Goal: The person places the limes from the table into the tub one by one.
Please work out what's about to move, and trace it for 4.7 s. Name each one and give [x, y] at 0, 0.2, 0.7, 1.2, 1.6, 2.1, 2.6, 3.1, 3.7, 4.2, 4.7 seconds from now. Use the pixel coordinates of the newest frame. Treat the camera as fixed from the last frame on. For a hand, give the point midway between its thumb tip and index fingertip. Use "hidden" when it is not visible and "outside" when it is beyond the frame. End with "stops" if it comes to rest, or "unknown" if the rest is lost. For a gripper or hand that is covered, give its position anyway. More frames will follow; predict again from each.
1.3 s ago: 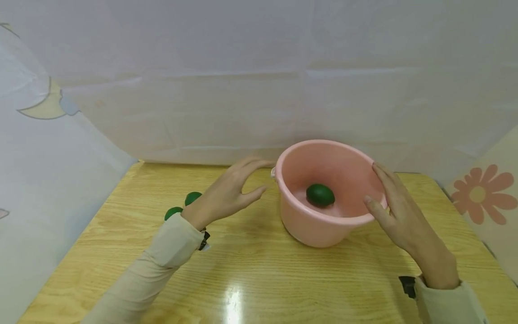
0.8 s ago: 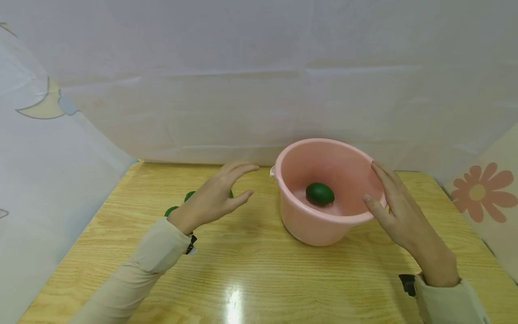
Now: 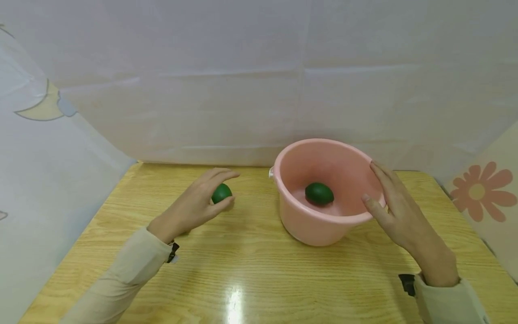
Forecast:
left hand: [243, 187] [238, 189] [229, 195] [219, 198] [214, 202] [207, 205] [202, 208] [196, 210] [190, 215] [186, 218] [184, 219]

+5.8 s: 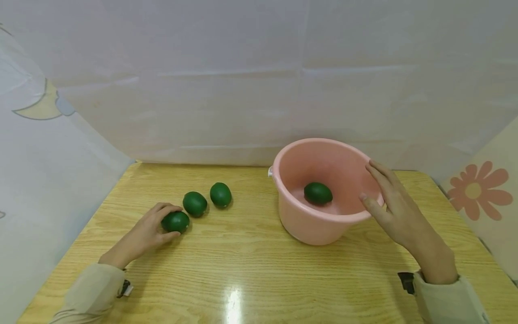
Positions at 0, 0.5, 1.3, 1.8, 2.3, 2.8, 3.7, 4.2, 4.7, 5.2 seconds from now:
green lime: [175, 221] [175, 219] [179, 214] [188, 210] [202, 204] [216, 197] [233, 186] [242, 180] [255, 173] [272, 169]
left hand: [185, 223] [183, 221] [188, 216] [198, 213] [213, 205] [225, 199] [243, 188] [252, 182] [265, 176] [283, 171]

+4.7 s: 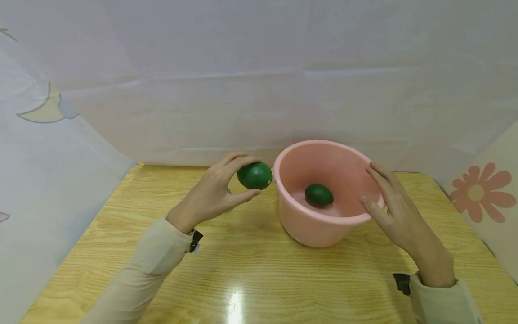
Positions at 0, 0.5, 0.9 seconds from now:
green lime: [254, 176] [271, 172] [281, 170]
left hand: [265, 178] [282, 174] [293, 171]

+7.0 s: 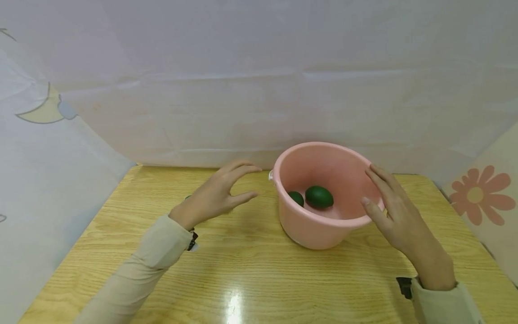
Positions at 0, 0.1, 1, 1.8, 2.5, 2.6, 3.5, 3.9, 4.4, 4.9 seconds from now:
left hand: [265, 184] [262, 184] [240, 193] [228, 197] [219, 199] [218, 200] [209, 204] [206, 206] stops

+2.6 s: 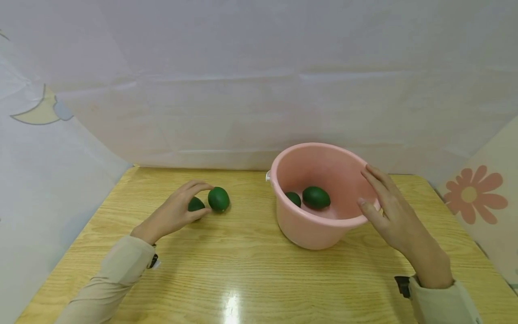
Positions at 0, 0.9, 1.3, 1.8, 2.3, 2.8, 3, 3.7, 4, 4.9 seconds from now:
green lime: [194, 207] [194, 207] [194, 207] [193, 208] [194, 208] [193, 208] [193, 208] [199, 202] [204, 199] [224, 187]
left hand: [216, 201] [206, 204] [204, 207] [202, 208] [202, 210] [201, 209] [202, 208] [207, 204] [212, 201] [232, 189]

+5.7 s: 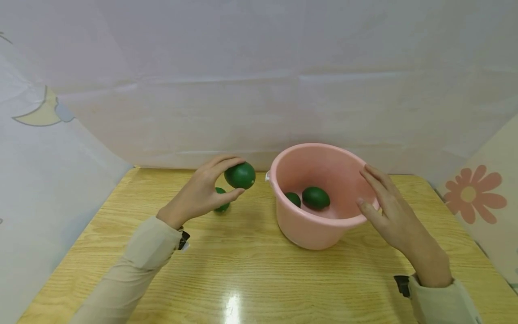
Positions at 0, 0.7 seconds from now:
green lime: [240, 175] [263, 166]
left hand: [250, 177] [274, 168]

